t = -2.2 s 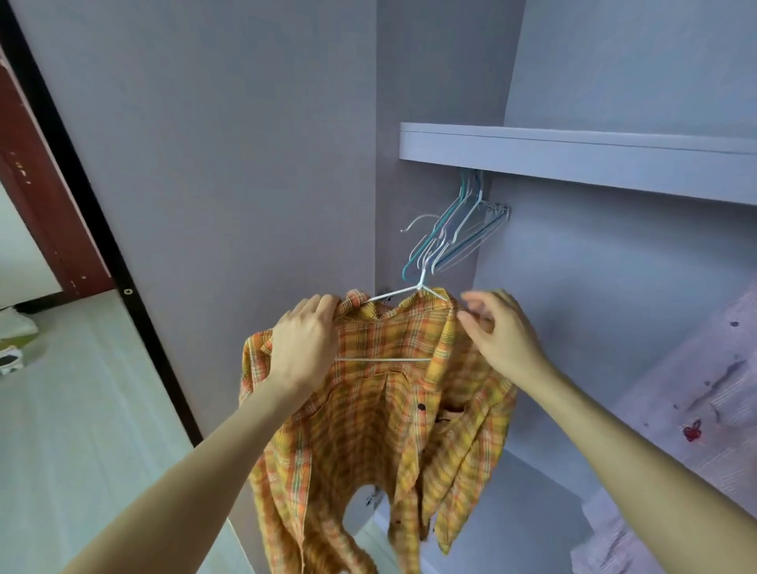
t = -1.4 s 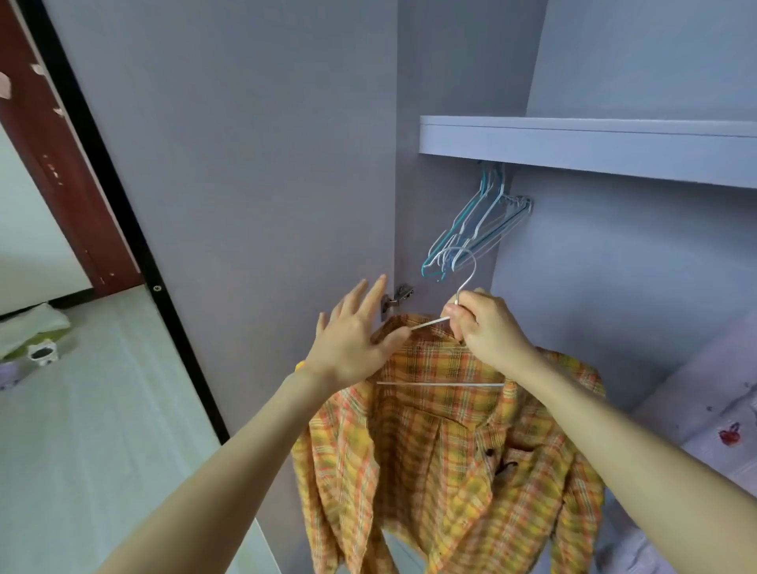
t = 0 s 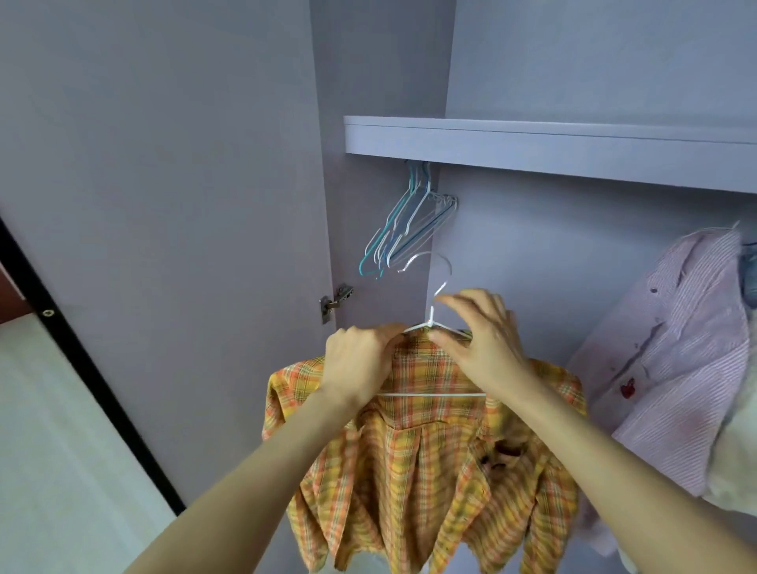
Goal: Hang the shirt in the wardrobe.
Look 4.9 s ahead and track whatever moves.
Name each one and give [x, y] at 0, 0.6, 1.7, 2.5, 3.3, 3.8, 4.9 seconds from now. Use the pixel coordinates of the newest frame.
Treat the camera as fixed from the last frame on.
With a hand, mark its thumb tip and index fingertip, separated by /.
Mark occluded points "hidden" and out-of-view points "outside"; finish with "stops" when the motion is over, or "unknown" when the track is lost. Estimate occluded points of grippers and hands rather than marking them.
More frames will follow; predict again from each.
yellow plaid shirt: [420, 456] [395, 452] [418, 452] [482, 433] [604, 364] [617, 373] hidden
white wire hanger: [431, 349] [410, 339] [419, 338] [512, 332] [679, 232] [696, 232] hidden
left hand: [394, 328]/[410, 320] [353, 345]/[383, 325] [370, 349]/[354, 314] [489, 317]/[475, 284] [616, 219]/[639, 156] [610, 229]/[639, 155] unknown
right hand: [428, 335]/[432, 301] [455, 350]/[469, 383] [471, 358]/[469, 355] [608, 391]/[612, 411] [693, 290]/[688, 295] [677, 308]/[692, 305] outside

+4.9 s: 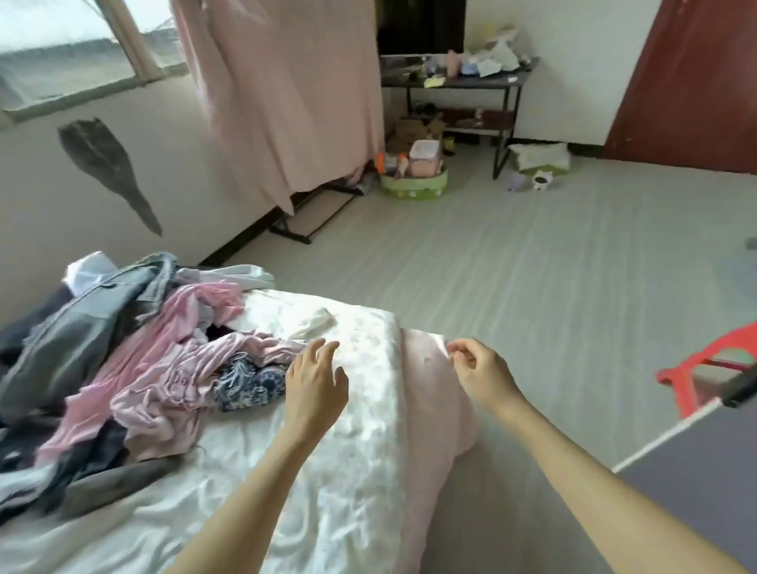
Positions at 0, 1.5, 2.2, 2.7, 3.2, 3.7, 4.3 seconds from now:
pink printed T-shirt: [189, 385] [329, 297] outside outside outside outside outside
left hand: [338, 370]/[336, 346] [318, 311]/[325, 307] outside outside unknown
right hand: [457, 353]/[444, 350] [347, 214]/[342, 227] outside outside unknown

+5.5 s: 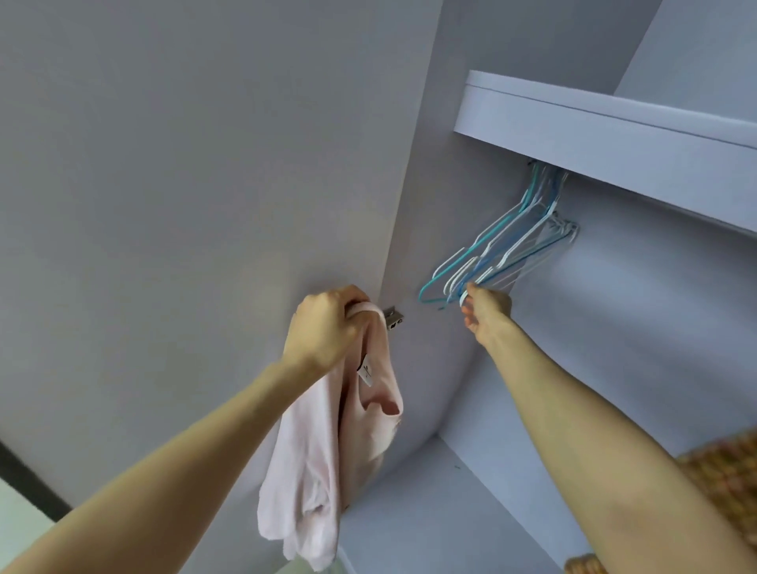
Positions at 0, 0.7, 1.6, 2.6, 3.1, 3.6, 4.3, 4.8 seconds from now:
pink printed T-shirt: [331, 432] [341, 443] [331, 531] outside outside outside outside outside
white wire hanger: [523, 251] [543, 249] [647, 313] [594, 466] outside [605, 481] [425, 410] [444, 425]
left hand: [360, 306]/[367, 305] [379, 317]/[385, 315] [391, 384]/[394, 389] [472, 527]/[476, 544] [513, 569]/outside [472, 560]/[479, 544] [390, 465]/[390, 439] [238, 441]/[228, 435]
right hand: [466, 289]/[467, 293] [522, 298]/[515, 296] [602, 363]/[605, 381] outside outside [637, 531]/[644, 563] [471, 428]/[455, 457] [519, 375]/[506, 398]

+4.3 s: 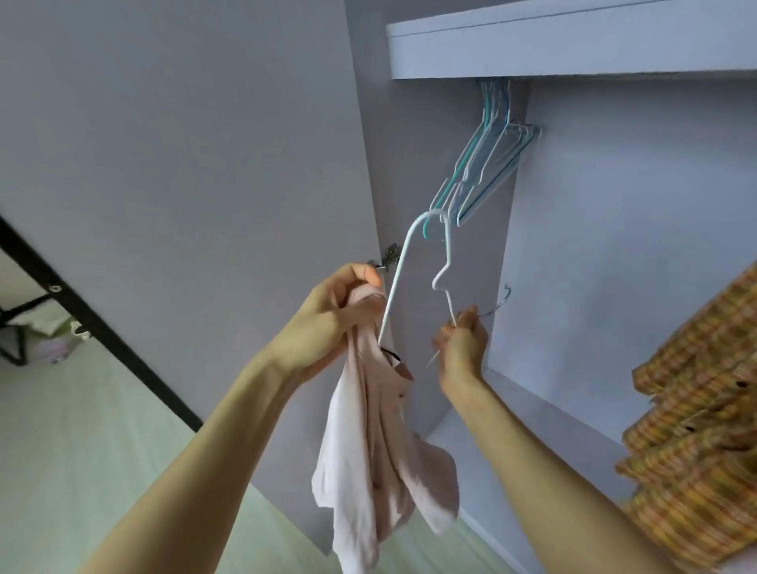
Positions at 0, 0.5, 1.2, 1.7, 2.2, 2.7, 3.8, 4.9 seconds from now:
pink printed T-shirt: [373, 444] [397, 436] [322, 387] [326, 389] [394, 372] [407, 386] [402, 422] [421, 448]
white wire hanger: [428, 302] [436, 301] [386, 270] [377, 289] [433, 261] [427, 285] [485, 291] [468, 324]
left hand: [384, 307]/[379, 290] [296, 342]/[288, 338] [310, 215]/[324, 222] [256, 215]/[265, 224] [270, 280]/[281, 277] [306, 270]/[307, 272] [289, 289]/[304, 293] [396, 336]/[395, 350]
right hand: [467, 306]/[456, 326] [473, 242]/[471, 263] [442, 285]/[428, 301] [428, 290]/[409, 304] [480, 208]/[479, 228] [414, 243]/[423, 259] [496, 252]/[488, 273] [467, 288]/[464, 305]

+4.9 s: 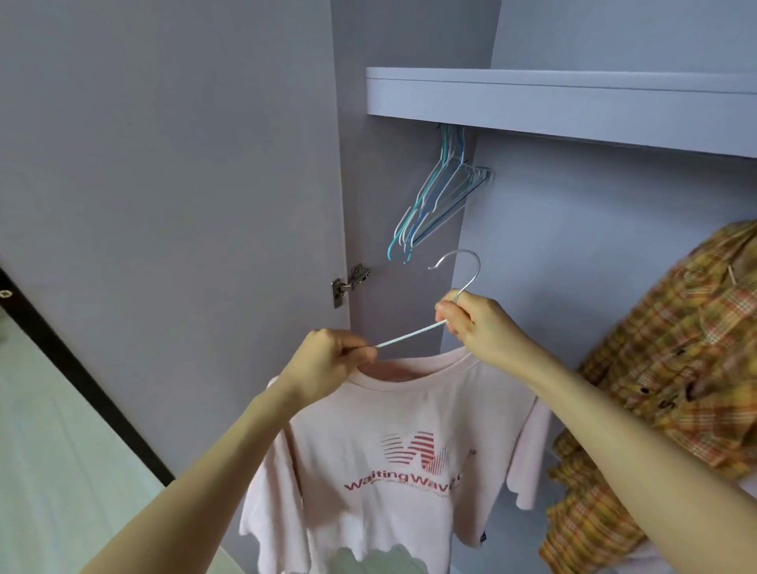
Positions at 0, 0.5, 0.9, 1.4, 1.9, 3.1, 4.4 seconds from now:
pink printed T-shirt: [396, 456] [379, 445] [354, 444] [376, 434] [440, 431] [651, 365] hidden
white wire hanger: [438, 337] [377, 323] [343, 333] [366, 324] [486, 318] [750, 249] hidden
left hand: [370, 349]/[369, 363] [344, 319]/[350, 336] [342, 306]/[341, 320] [371, 297]/[368, 312] [494, 288]/[492, 299] [647, 213]/[703, 135] unknown
right hand: [437, 305]/[435, 320] [499, 338]/[498, 346] [501, 356]/[502, 368] [519, 363]/[511, 334] [551, 393]/[571, 406] [744, 302]/[742, 306] outside

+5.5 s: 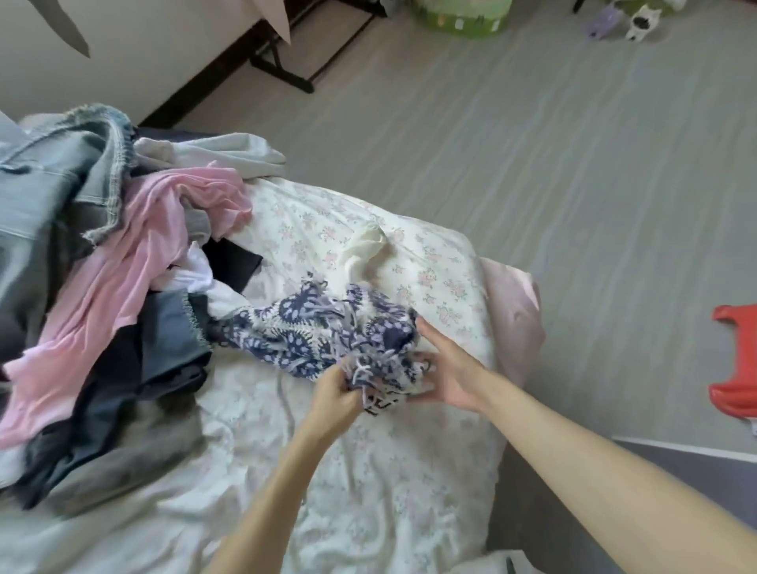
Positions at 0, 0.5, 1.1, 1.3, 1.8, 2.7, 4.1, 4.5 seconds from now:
blue and white fringed crochet garment: [337, 341] outside hidden hidden hidden hidden hidden hidden
left hand: [365, 385]/[376, 387] [697, 532]/[625, 397] outside unknown
right hand: [408, 323]/[399, 343] [755, 439]/[708, 433] outside outside unknown

